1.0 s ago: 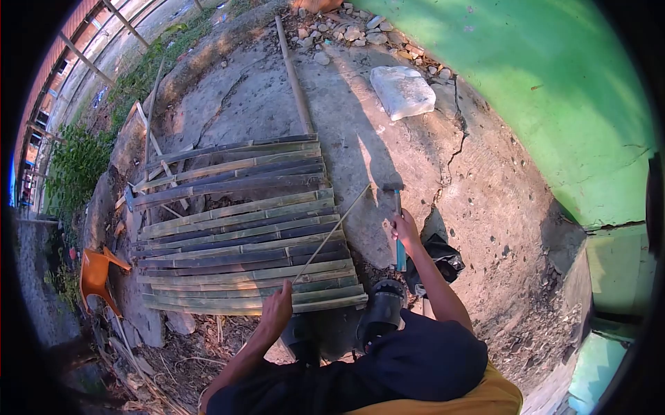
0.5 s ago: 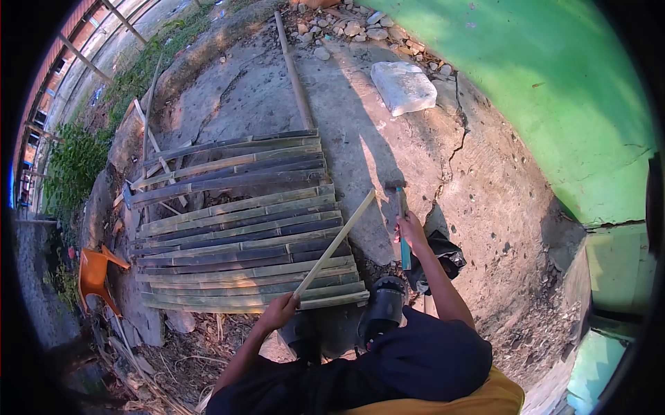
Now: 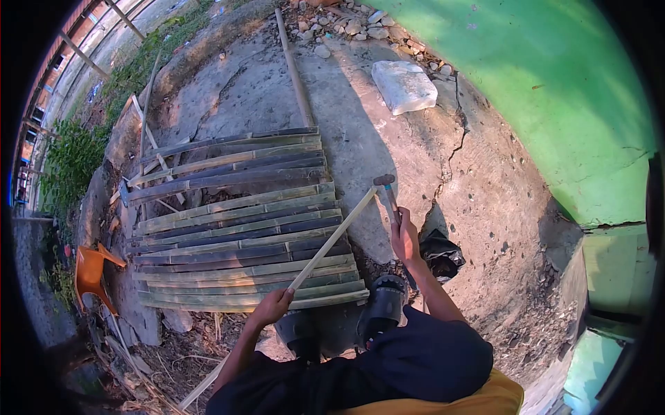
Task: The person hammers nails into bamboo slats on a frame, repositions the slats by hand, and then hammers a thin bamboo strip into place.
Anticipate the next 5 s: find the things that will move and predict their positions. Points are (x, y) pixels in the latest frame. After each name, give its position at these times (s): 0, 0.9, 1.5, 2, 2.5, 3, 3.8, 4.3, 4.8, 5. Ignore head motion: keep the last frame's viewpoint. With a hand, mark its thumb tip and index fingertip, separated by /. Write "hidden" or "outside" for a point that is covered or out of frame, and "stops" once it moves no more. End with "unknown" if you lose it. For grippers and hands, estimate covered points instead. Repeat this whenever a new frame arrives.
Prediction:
hammer with teal handle: (395, 209) (401, 194) (397, 187) (394, 205) (397, 207) (395, 205) (389, 199) (403, 192) (377, 218) (380, 214)
left hand: (292, 286)/(287, 302) (291, 284)/(288, 291) (293, 286)/(287, 289) (295, 287)/(289, 288) (295, 286)/(288, 288) (296, 287)/(290, 288) (297, 289)/(290, 290) (295, 287)/(288, 289) (286, 284)/(279, 296) (285, 282)/(279, 293)
right hand: (395, 218)/(399, 207) (401, 202)/(403, 190) (396, 195)/(399, 179) (394, 205)/(395, 194) (400, 203)/(400, 192) (395, 207)/(396, 195) (388, 203)/(390, 191) (401, 200)/(407, 186) (385, 226)/(382, 204) (387, 225)/(382, 205)

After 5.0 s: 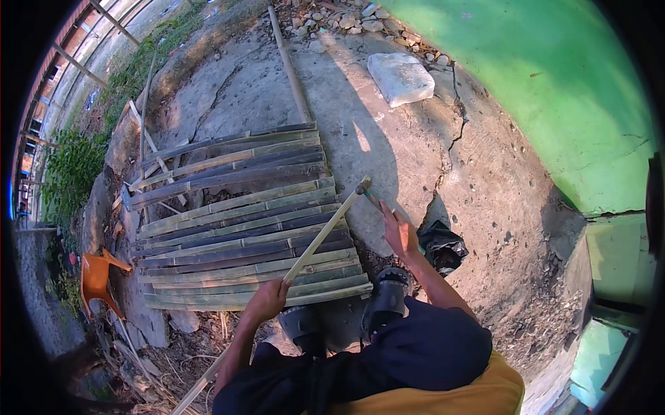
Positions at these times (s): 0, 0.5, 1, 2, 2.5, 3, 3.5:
hammer with teal handle: (380, 207) (402, 191) (400, 182) (407, 179) (395, 204) (401, 210) (393, 206)
right hand: (388, 218)/(382, 198) (403, 199)/(407, 180) (398, 190)/(402, 173) (406, 187)/(412, 171) (392, 208)/(395, 194) (401, 215)/(404, 201) (393, 209)/(396, 188)

